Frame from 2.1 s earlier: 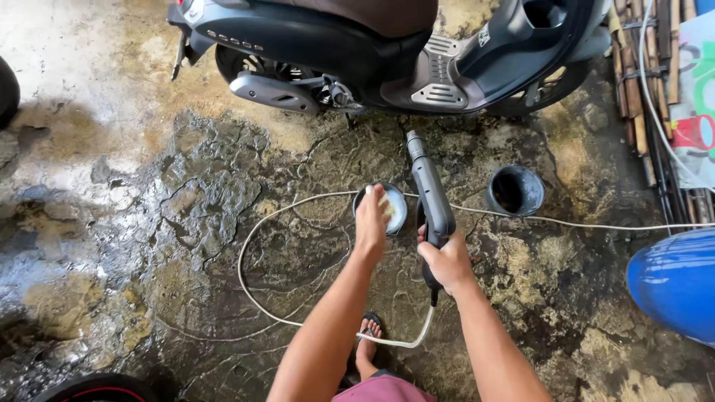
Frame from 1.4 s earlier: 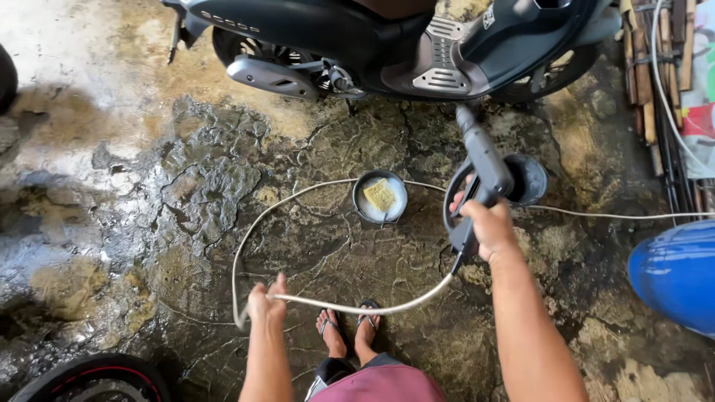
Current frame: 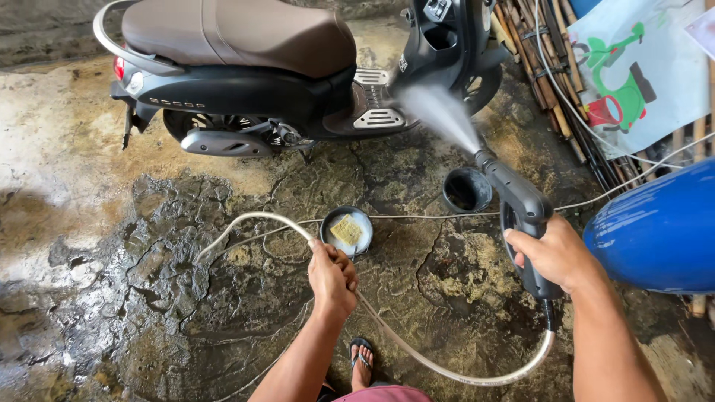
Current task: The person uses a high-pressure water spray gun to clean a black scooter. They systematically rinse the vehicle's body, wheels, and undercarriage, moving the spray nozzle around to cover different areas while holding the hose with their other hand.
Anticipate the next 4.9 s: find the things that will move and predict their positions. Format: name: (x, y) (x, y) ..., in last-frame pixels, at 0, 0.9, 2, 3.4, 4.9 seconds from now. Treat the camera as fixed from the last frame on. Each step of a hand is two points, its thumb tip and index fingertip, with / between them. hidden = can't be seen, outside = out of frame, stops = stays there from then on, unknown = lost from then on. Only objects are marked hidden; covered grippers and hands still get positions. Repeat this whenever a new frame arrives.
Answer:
black pressure washer spray gun: (522, 207) (636, 59) (662, 178) (611, 154) (590, 137)
long white hose: (316, 246) (281, 263) (387, 205) (614, 86) (672, 55)
left hand: (311, 243)/(333, 255) (332, 227)/(352, 237) (366, 188)/(387, 181) (527, 123)/(536, 135) (566, 120)/(560, 118)
right hand: (509, 235)/(513, 248) (589, 95)/(621, 61) (631, 210)/(632, 191) (604, 177)/(597, 167) (597, 152)/(584, 147)

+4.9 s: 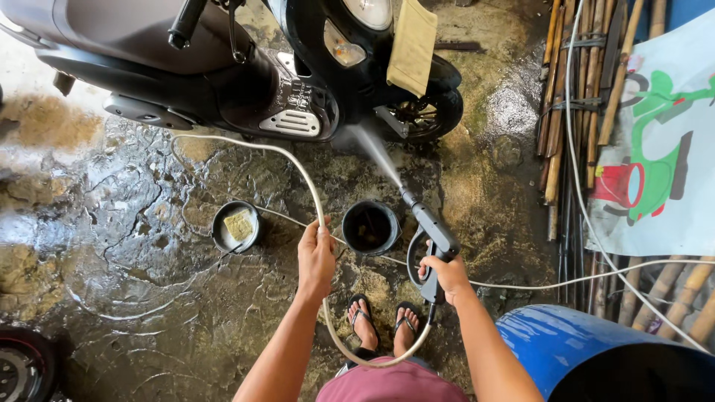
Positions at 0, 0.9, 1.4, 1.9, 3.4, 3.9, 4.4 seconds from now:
black pressure washer spray gun: (435, 238) (444, 217) (445, 211) (452, 210) (439, 194) (448, 195) (523, 204)
long white hose: (322, 226) (364, 233) (362, 242) (361, 257) (356, 241) (346, 236) (371, 250)
left hand: (318, 228)/(327, 219) (366, 235)/(368, 224) (365, 243)/(363, 232) (364, 257)/(363, 250) (356, 242)/(363, 243) (348, 239)/(359, 239) (371, 251)/(384, 252)
right hand: (424, 262)/(426, 246) (443, 231)/(434, 223) (443, 225)/(436, 216) (450, 227)/(443, 216) (434, 212)/(434, 200) (443, 221)/(452, 210) (513, 232)/(524, 225)

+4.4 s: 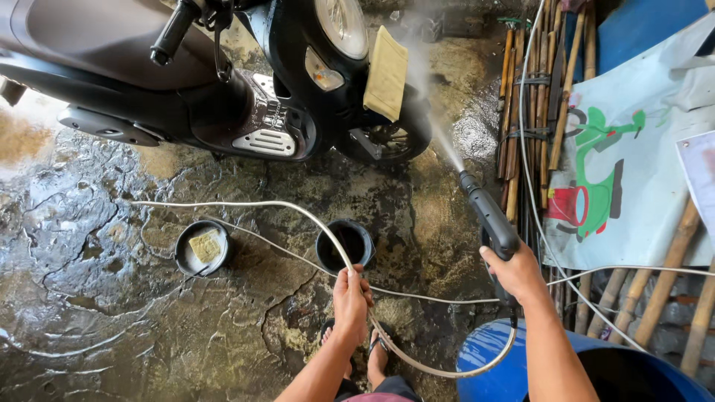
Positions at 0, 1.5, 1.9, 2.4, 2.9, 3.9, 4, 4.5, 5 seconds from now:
black pressure washer spray gun: (492, 223) (441, 247) (459, 256) (423, 266) (426, 243) (308, 300) (295, 295) (295, 325) (368, 321)
long white hose: (351, 269) (306, 269) (307, 268) (303, 271) (312, 299) (156, 294) (133, 297) (148, 309) (214, 307)
left hand: (351, 271)/(364, 271) (305, 272)/(316, 264) (305, 272)/(317, 265) (301, 274)/(315, 269) (311, 302)/(328, 297) (150, 303)/(164, 276) (127, 307)/(144, 279) (142, 321)/(160, 292) (210, 312)/(223, 293)
right hand: (484, 249)/(493, 243) (430, 264)/(433, 266) (446, 270)/(449, 271) (413, 275)/(416, 278) (418, 279)/(430, 256) (281, 336)/(309, 353) (272, 333)/(294, 348) (267, 349)/(282, 374) (350, 339)/(353, 348)

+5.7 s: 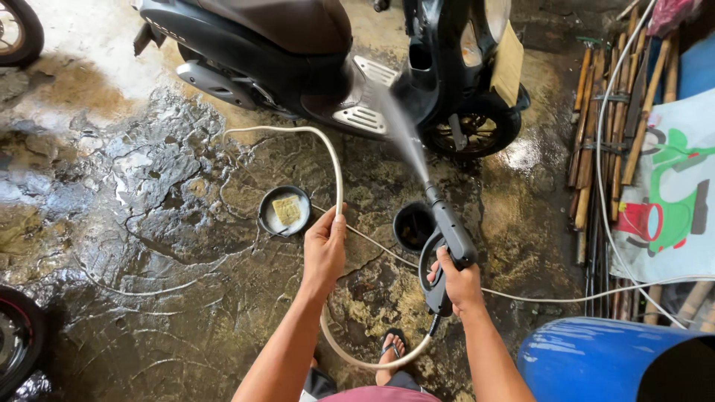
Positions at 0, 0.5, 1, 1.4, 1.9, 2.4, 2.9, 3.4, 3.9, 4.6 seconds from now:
black pressure washer spray gun: (450, 237) (362, 235) (308, 202) (316, 178) (256, 106) outside outside (32, 83) (144, 177) (30, 95)
long white hose: (338, 213) (222, 170) (119, 144) (93, 105) (111, 103) (72, 106) (50, 130) (69, 182) (77, 205) (26, 159)
left hand: (339, 216)/(345, 203) (221, 175)/(233, 167) (116, 145)/(134, 137) (95, 107)/(109, 99) (114, 105)/(120, 105) (76, 110)/(74, 113) (52, 128)/(52, 134) (69, 180)/(79, 183) (79, 204)/(87, 203) (22, 157)/(42, 151)
right hand: (441, 251)/(438, 261) (349, 242)/(349, 252) (299, 206)/(292, 219) (305, 181)/(303, 190) (244, 118)/(239, 134) (45, 5)/(95, 34) outside (2, 103)/(59, 117) (118, 182)/(154, 201) (3, 122)/(52, 123)

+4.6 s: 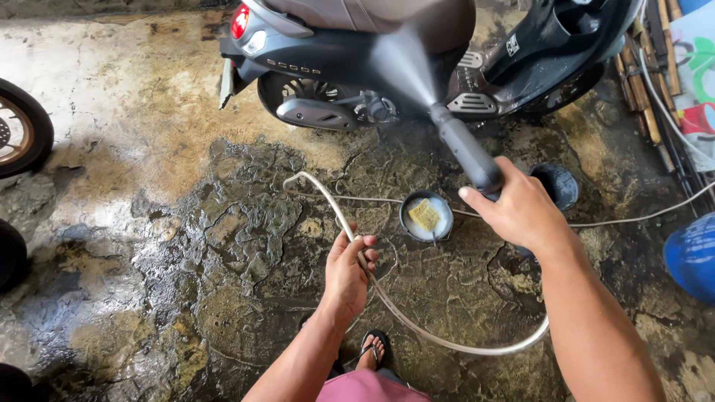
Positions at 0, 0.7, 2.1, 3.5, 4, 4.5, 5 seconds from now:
black pressure washer spray gun: (469, 154) (323, 57) (376, 192) (451, 183) (373, 182) (249, 134) (176, 125)
long white hose: (353, 240) (245, 178) (242, 212) (196, 193) (196, 197) (214, 208) (171, 201)
left hand: (361, 238)/(355, 227) (237, 171)/(255, 163) (238, 213)/(251, 208) (190, 190)/(207, 182) (180, 187)/(205, 183) (203, 206)/(225, 202) (157, 199)/(182, 198)
right hand: (463, 192)/(485, 178) (315, 105)/(351, 72) (365, 206)/(377, 214) (438, 189)/(445, 192) (363, 199)/(369, 205) (250, 183)/(278, 163) (183, 155)/(204, 141)

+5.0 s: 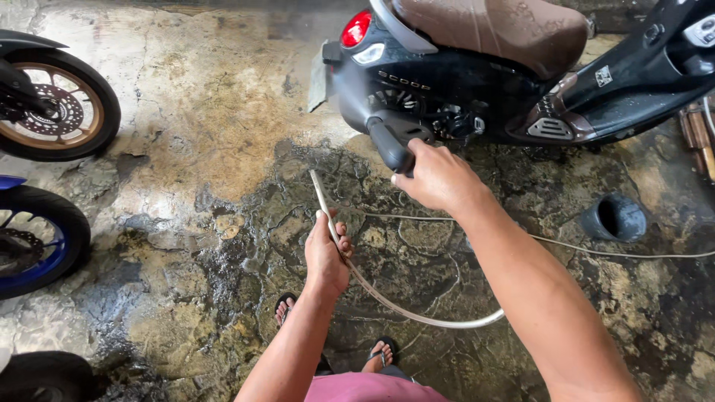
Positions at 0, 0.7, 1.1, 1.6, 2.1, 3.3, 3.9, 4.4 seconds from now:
black pressure washer spray gun: (391, 147) (280, 103) (269, 131) (381, 154) (442, 143) (490, 239) (513, 225) (537, 210)
long white hose: (327, 216) (264, 169) (251, 185) (292, 194) (291, 149) (211, 132) (292, 201) (332, 218)
left hand: (319, 213)/(333, 212) (258, 166)/(273, 170) (243, 179)/(259, 184) (290, 193)/(300, 197) (289, 146)/(297, 148) (207, 125)/(213, 113) (292, 201)/(295, 194) (334, 219)/(341, 214)
right hand: (401, 179)/(411, 165) (292, 125)/(301, 119) (274, 157)/(284, 148) (365, 181)/(384, 179) (431, 142)/(438, 160) (474, 242)/(469, 250) (494, 235)/(496, 240) (516, 231)/(522, 227)

